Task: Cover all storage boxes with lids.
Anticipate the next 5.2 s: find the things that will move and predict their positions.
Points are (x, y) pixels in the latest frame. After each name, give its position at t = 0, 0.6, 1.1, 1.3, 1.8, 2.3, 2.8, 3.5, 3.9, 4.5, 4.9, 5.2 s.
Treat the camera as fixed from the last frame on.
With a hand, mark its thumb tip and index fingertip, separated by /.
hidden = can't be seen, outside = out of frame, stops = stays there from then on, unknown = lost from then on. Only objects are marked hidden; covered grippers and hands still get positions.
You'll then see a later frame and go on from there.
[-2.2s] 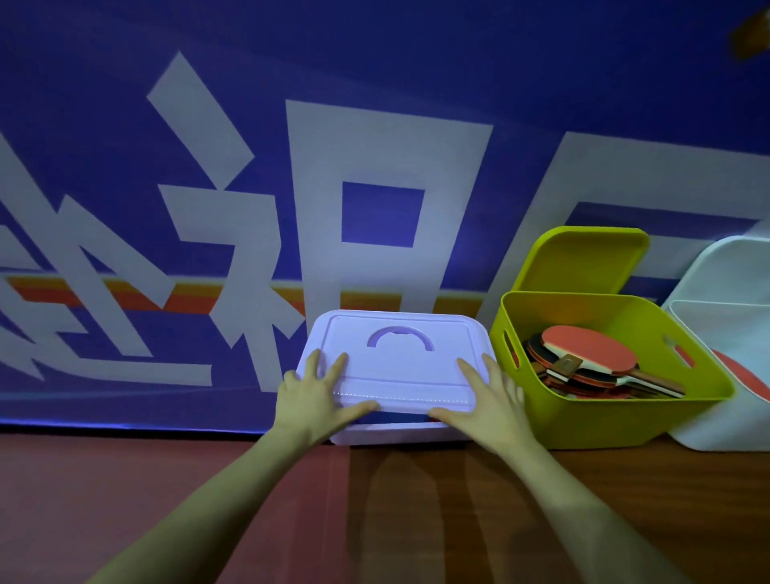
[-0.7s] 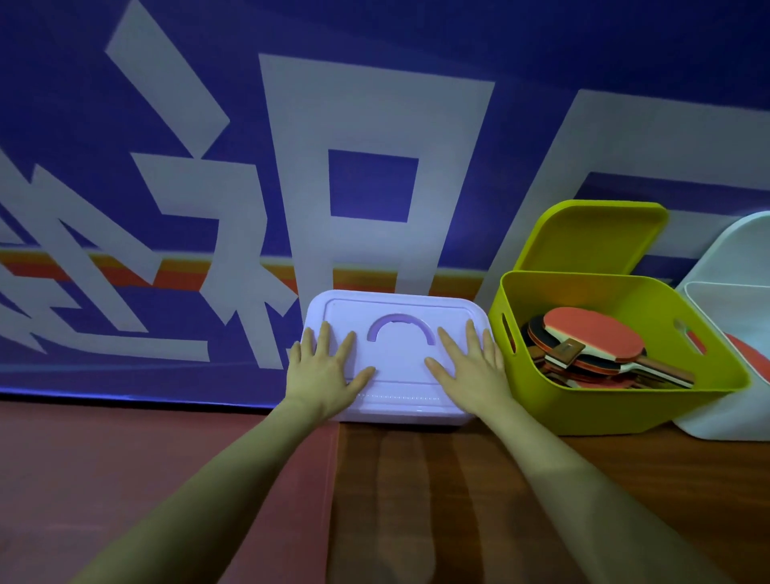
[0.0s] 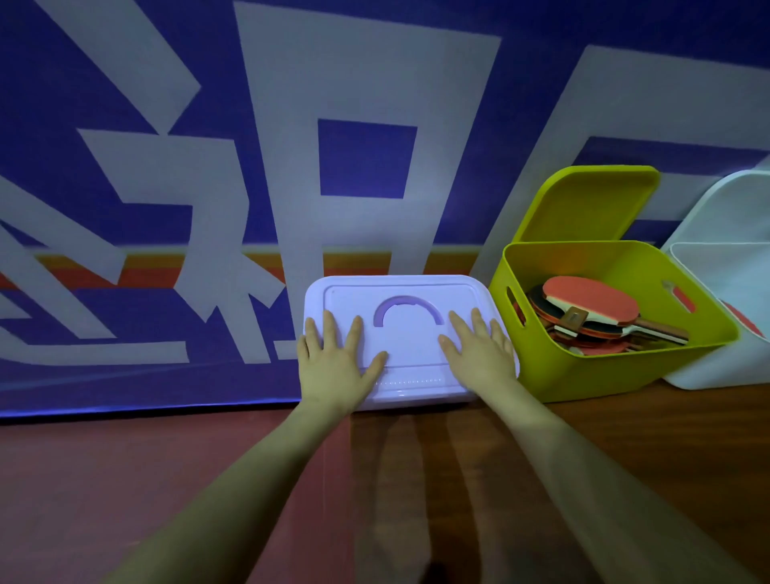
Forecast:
lavender lid with handle: (407, 336) (389, 331) stops
yellow plastic lid: (585, 208) (585, 208) (585, 208) (585, 208) (591, 206) (694, 157) outside (666, 292) (641, 320) (631, 298) (631, 295) (626, 293)
left hand: (384, 347)/(355, 314) (462, 352)/(435, 337) (610, 292)/(584, 260) (617, 241)/(610, 194) (573, 213)/(586, 154) (627, 168)/(681, 73) outside (639, 313)/(545, 259) (608, 316)/(540, 292) (616, 334)/(564, 329) (627, 350)/(556, 333) (631, 345)/(565, 327)
right hand: (442, 337)/(453, 309) (531, 339)/(520, 307) (689, 268)/(682, 229) (676, 246)/(681, 201) (618, 208)/(660, 158) (761, 125)/outside outside (628, 225)/(616, 173) (627, 314)/(597, 278) (670, 364)/(632, 329) (733, 353)/(659, 310) (693, 342)/(652, 328)

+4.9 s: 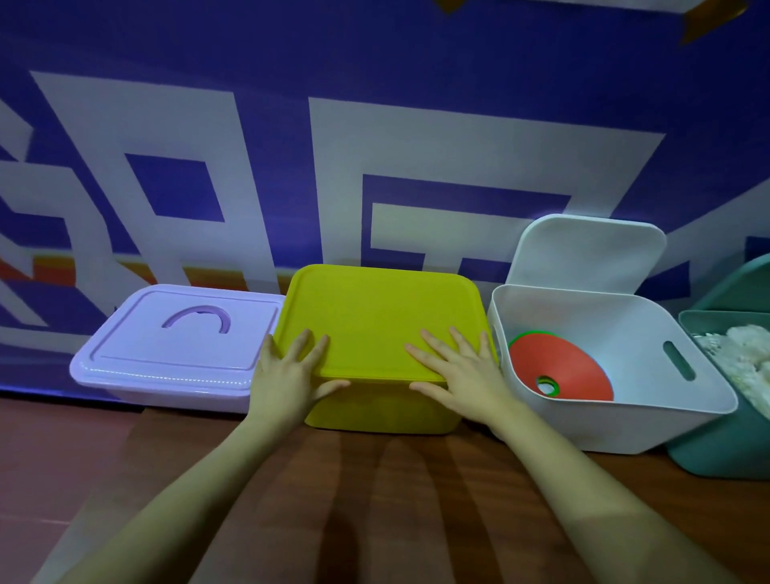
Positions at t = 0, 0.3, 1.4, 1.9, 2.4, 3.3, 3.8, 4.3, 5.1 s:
white plastic lid: (586, 255) (586, 255) (586, 255) (586, 255) (586, 255) (586, 255) (586, 255) (598, 254) (748, 250)
left hand: (350, 374)/(317, 354) (349, 369)/(319, 348) (351, 373)/(324, 352) (363, 323)/(337, 298) (365, 304)/(343, 277) (524, 304)/(505, 268) (585, 260)/(569, 214) (577, 266)/(581, 208) (620, 285)/(646, 195)
right hand: (415, 385)/(405, 341) (411, 373)/(416, 361) (416, 379)/(416, 364) (437, 313)/(444, 287) (431, 305)/(443, 278) (575, 307)/(570, 278) (646, 268)/(670, 225) (642, 265)/(684, 222) outside

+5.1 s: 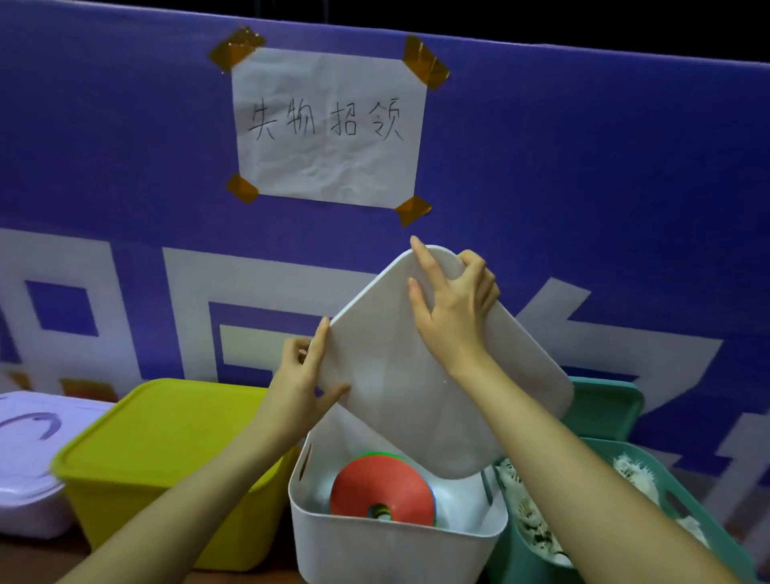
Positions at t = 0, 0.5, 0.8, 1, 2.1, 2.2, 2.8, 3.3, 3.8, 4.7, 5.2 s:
white plastic lid: (433, 364) (410, 466) (411, 477) (406, 487) (399, 453) (402, 453) (396, 457) (396, 460) (392, 456) (388, 463) (392, 463)
left hand: (344, 392)/(326, 318) (337, 475)/(294, 400) (331, 498)/(302, 427) (326, 498)/(313, 487) (352, 498)/(341, 480) (358, 495)/(345, 479) (350, 505)/(340, 487) (343, 507)/(334, 488) (340, 495)/(332, 479) (343, 510)/(332, 489) (359, 457)/(346, 432)
right hand: (415, 275)/(420, 236) (350, 370)/(346, 335) (358, 429)/(353, 390) (357, 481)/(359, 435) (417, 509)/(405, 487) (419, 508)/(408, 488) (428, 523)/(431, 495) (427, 513)/(429, 497) (423, 504)/(428, 502) (415, 526)/(417, 508) (429, 458)/(439, 432)

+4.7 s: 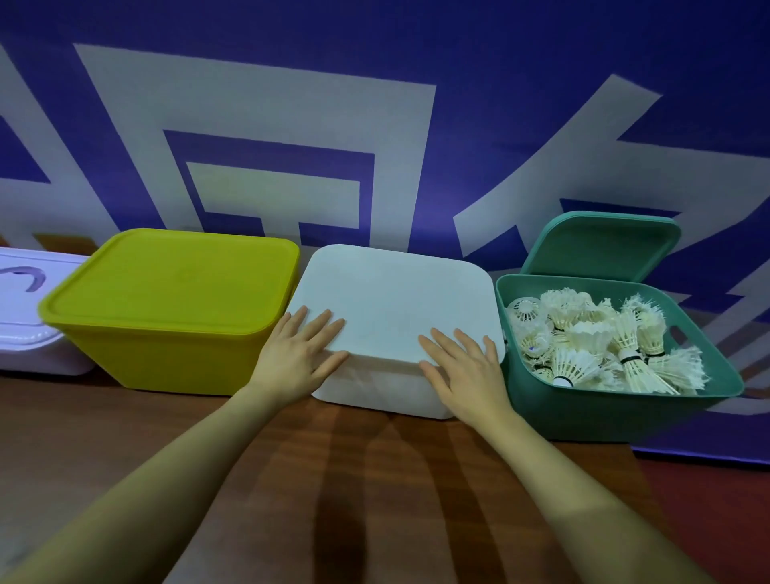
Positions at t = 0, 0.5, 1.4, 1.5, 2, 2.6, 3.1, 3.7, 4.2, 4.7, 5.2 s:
teal plastic lid: (600, 247) (600, 247) (600, 247) (600, 247) (600, 247) (615, 240) (728, 182) (759, 289) (665, 324) (659, 372) (617, 342)
left hand: (347, 347)/(336, 330) (362, 301)/(347, 278) (415, 276)/(405, 248) (451, 274)/(441, 244) (594, 262)/(587, 215) (580, 252)/(607, 193) (640, 176)/(723, 68) (663, 276)/(676, 164) (590, 366)/(555, 256) (594, 368)/(538, 318) (576, 390)/(519, 366)
right hand: (420, 360)/(422, 345) (436, 301)/(446, 277) (481, 289)/(483, 260) (517, 287)/(516, 256) (649, 269)/(686, 220) (660, 248)/(708, 203) outside outside (628, 233)/(633, 176) (610, 315)/(581, 275) (635, 414)/(618, 369)

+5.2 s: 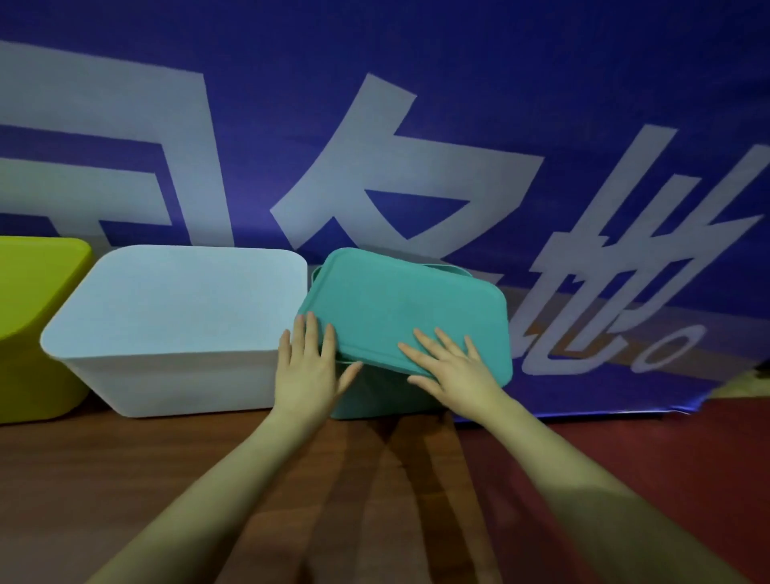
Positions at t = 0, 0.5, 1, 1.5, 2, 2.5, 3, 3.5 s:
left hand: (358, 363)/(322, 348) (378, 355)/(349, 354) (384, 362)/(359, 357) (386, 316)/(365, 292) (384, 306)/(361, 277) (381, 291)/(356, 266) (380, 277)/(350, 260) (377, 279)/(352, 259)
right hand: (409, 378)/(401, 340) (432, 361)/(415, 331) (446, 364)/(420, 345) (445, 322)/(446, 297) (440, 297)/(453, 272) (443, 281)/(452, 260) (442, 275)/(455, 257) (437, 276)/(448, 256)

